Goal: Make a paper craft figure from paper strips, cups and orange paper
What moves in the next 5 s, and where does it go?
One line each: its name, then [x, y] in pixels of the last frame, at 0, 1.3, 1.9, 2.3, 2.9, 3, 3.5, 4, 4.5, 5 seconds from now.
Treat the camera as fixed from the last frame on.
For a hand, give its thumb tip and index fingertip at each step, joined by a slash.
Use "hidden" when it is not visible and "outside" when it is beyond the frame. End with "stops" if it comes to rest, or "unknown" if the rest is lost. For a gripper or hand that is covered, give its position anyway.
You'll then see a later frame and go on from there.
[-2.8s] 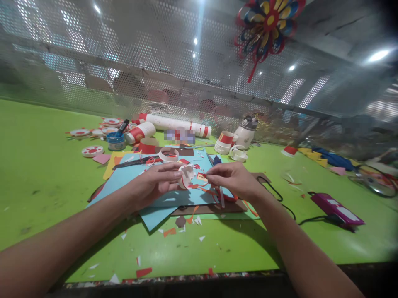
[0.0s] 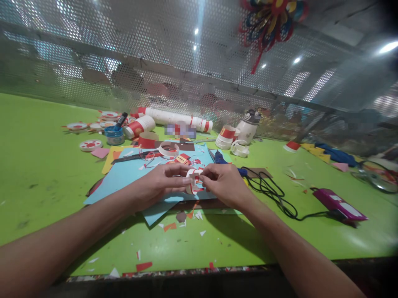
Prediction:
white paper cup cutout with red-tipped strips: [194, 181] [193, 181] [191, 179] [188, 183] [190, 179] [191, 177] [184, 185] stops
left hand: [193, 181]/[197, 173] [189, 177]/[198, 167] [188, 174]/[196, 170] [187, 174]/[195, 178] [185, 166]/[193, 173] [188, 171]/[195, 170] [195, 173]/[191, 174] [194, 176]/[190, 176] stops
right hand: [202, 177]/[201, 183] [201, 180]/[202, 187] [199, 177]/[200, 182] [197, 177]/[194, 175] [195, 173]/[198, 178] [196, 172]/[200, 177] [188, 178]/[191, 182] [190, 177]/[192, 180] [194, 177]/[197, 178] [197, 174]/[196, 177]

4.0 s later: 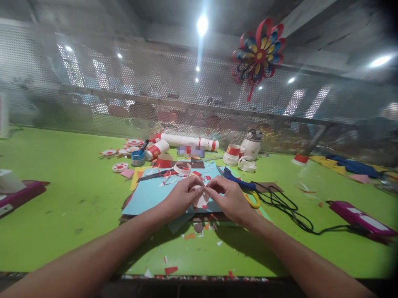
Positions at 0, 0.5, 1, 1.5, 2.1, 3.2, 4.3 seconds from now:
right hand: [205, 189]/[207, 192] [209, 188]/[211, 189] [212, 185]/[210, 189] [209, 186]/[210, 190] [213, 179]/[210, 183] [207, 186]/[205, 188] [208, 188]/[209, 187]

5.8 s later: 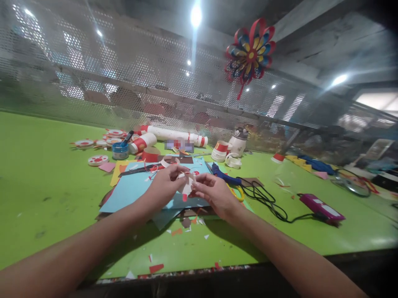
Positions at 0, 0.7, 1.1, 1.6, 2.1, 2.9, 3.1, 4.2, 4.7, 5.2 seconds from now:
white paper cup cutout with red-tipped strips: [187, 185] [191, 190] [193, 191] [192, 191] [191, 190] [195, 196] [194, 196] [194, 195] [191, 195] [187, 206]
left hand: [191, 177]/[190, 174] [193, 181]/[197, 181] [194, 182]/[196, 182] [196, 181]/[197, 183] [195, 181]/[197, 181] [199, 184]/[199, 189] [200, 184]/[200, 189] [200, 184]/[197, 184] [197, 185]/[194, 181] [192, 201]/[201, 178]
right hand: [193, 184]/[195, 183] [197, 185]/[197, 184] [202, 185]/[199, 185] [200, 185]/[197, 185] [200, 186]/[199, 183] [204, 183]/[203, 189] [202, 181]/[202, 187] [200, 182]/[200, 178] [202, 176]/[199, 175] [189, 194]/[185, 191]

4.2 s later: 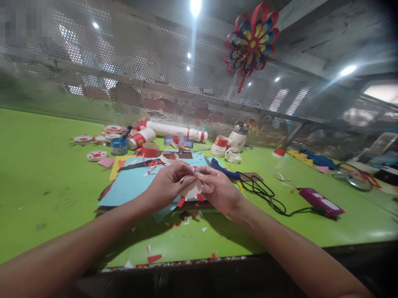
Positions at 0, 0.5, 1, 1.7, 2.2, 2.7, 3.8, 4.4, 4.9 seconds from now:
white paper cup cutout with red-tipped strips: [191, 189] [189, 188] [184, 199] [186, 191] [189, 192] [191, 190] [178, 171] [180, 174] [187, 173]
left hand: [197, 178]/[194, 177] [194, 178]/[192, 175] [189, 194]/[198, 171] [189, 180]/[190, 181] [195, 181]/[193, 180] [197, 179]/[193, 176] [178, 170]/[178, 165] [179, 168]/[178, 163] [183, 168]/[186, 169]
right hand: [196, 175]/[197, 172] [199, 170]/[196, 168] [186, 188]/[182, 185] [192, 178]/[192, 184] [196, 180]/[199, 181] [198, 178]/[198, 174] [191, 177]/[196, 181] [189, 172]/[191, 186] [196, 169]/[196, 179]

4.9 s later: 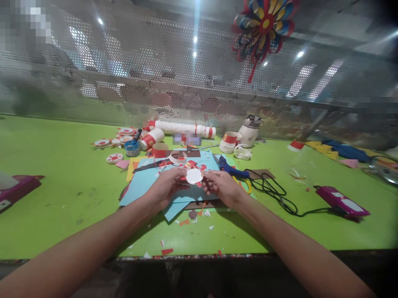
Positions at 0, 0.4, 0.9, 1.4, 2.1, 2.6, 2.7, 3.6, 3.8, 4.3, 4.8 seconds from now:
white paper cup cutout with red-tipped strips: [194, 176] [196, 175] [189, 169] [189, 169] [196, 172] [197, 174] [194, 174] [129, 177] [115, 177] stops
right hand: [202, 172]/[203, 181] [205, 169]/[204, 178] [204, 171]/[205, 176] [205, 171]/[210, 179] [206, 169]/[205, 173] [204, 172]/[202, 178] [205, 171]/[203, 179] [214, 164]/[214, 167] [221, 160]/[220, 162] [216, 163]/[216, 167] [181, 210]/[176, 206]

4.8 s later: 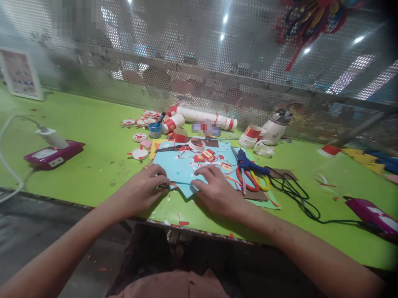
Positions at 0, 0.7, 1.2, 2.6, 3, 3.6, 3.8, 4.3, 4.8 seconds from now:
light blue paper sheet: [187, 190] [192, 172] hidden hidden hidden hidden hidden [191, 168] [183, 169]
small white paper strip: hidden [203, 164] [265, 143] [264, 145] hidden hidden hidden hidden hidden
left hand: [167, 188]/[172, 187] [185, 182]/[185, 180] [180, 184]/[184, 183] [173, 176]/[181, 180] [177, 172]/[185, 175] [177, 170]/[174, 177] [179, 166]/[171, 174] [177, 162]/[172, 169] [174, 165]/[172, 172]
right hand: [199, 191]/[194, 187] [209, 165]/[207, 167] [264, 145]/[261, 148] [261, 148]/[257, 155] [228, 174]/[226, 178] [224, 187]/[222, 190] [223, 188]/[223, 192] [198, 178]/[196, 177] [191, 173]/[188, 174]

